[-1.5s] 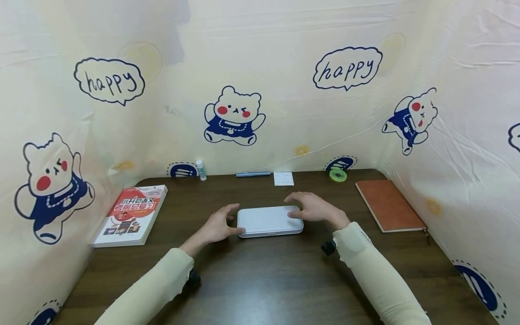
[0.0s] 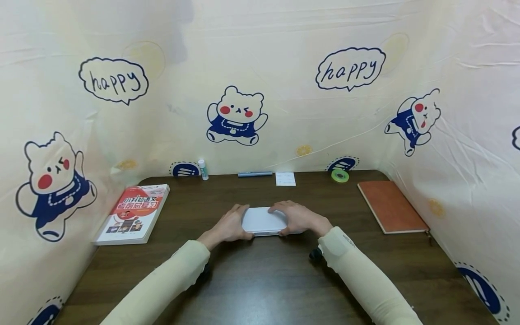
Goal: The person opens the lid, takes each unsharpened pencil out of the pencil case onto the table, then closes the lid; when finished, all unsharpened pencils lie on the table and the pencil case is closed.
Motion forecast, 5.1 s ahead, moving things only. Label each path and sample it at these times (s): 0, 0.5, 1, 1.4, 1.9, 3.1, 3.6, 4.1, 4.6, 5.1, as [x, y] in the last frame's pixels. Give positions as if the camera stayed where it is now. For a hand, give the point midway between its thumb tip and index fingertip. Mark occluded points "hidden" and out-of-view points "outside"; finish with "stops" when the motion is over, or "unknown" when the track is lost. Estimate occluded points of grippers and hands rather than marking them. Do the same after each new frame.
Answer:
white pencil case: [271, 221] [272, 221] [272, 221] [271, 221] [271, 220] [270, 215] [271, 212] stops
left hand: [243, 220] [244, 220] [243, 220] [243, 220] [239, 218] [238, 216] [237, 214] stops
right hand: [265, 222] [265, 222] [265, 223] [266, 221] [268, 216] [288, 193] [290, 208] [281, 214] stops

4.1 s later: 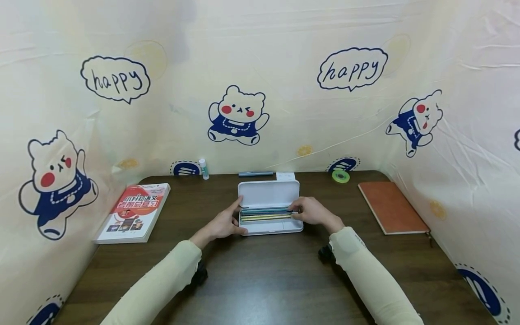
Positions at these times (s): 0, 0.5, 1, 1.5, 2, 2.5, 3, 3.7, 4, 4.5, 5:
dark teal pencil: hidden hidden [268, 212] [280, 209] [306, 204] [321, 206] [324, 211] stops
right hand: [282, 214] [282, 218] [283, 216] [295, 208] [320, 204] [335, 207] [337, 211] [330, 207] [316, 206] [292, 209] [280, 216]

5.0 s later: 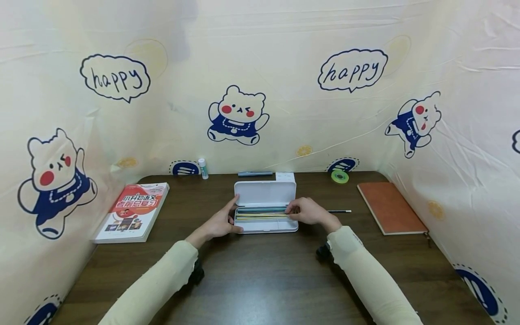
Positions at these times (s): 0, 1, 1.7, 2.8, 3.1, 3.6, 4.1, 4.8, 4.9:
yellow pencil: [265, 215] [266, 214] [288, 208] [323, 213] stops
right hand: [279, 216] [280, 215] [304, 208] [337, 213] [337, 213] [332, 211] [313, 208] [286, 213] [284, 214]

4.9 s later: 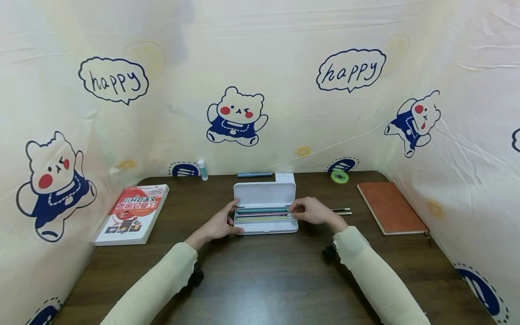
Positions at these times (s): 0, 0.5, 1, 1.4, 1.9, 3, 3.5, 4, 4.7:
yellow pencil: [264, 219] [264, 219] [264, 219] [264, 219] [273, 215] [320, 211] [326, 217] stops
right hand: [283, 215] [277, 220] [277, 219] [277, 219] [287, 214] [334, 211] [338, 216] [336, 216] [317, 210]

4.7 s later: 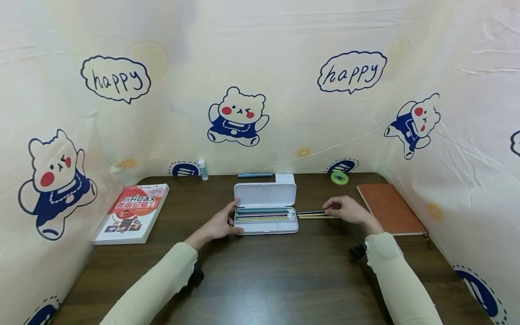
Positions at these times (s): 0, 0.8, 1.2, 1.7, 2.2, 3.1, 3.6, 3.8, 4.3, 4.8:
dark blue pencil: hidden hidden hidden hidden hidden hidden [264, 215] [264, 215] [274, 213] [299, 210]
right hand: [317, 211] [283, 218] [280, 219] [280, 215] [278, 217] [279, 219] [278, 219] [279, 218] [291, 212] [316, 210]

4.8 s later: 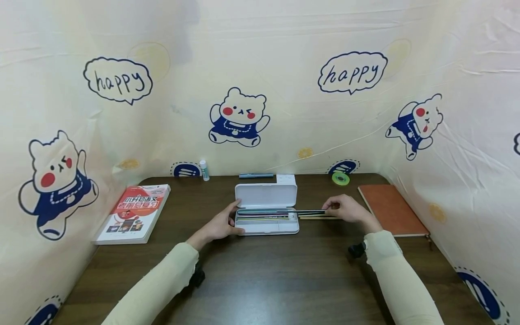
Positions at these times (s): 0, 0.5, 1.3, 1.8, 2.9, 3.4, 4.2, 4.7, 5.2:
dark blue pencil: [300, 211] [323, 215] [327, 220] stops
dark green pencil: hidden hidden hidden hidden hidden hidden [265, 218] [266, 217] [282, 214]
right hand: [317, 211] [337, 216] [339, 220] [330, 212] [287, 215] [281, 219] [279, 220] [281, 218] [297, 214]

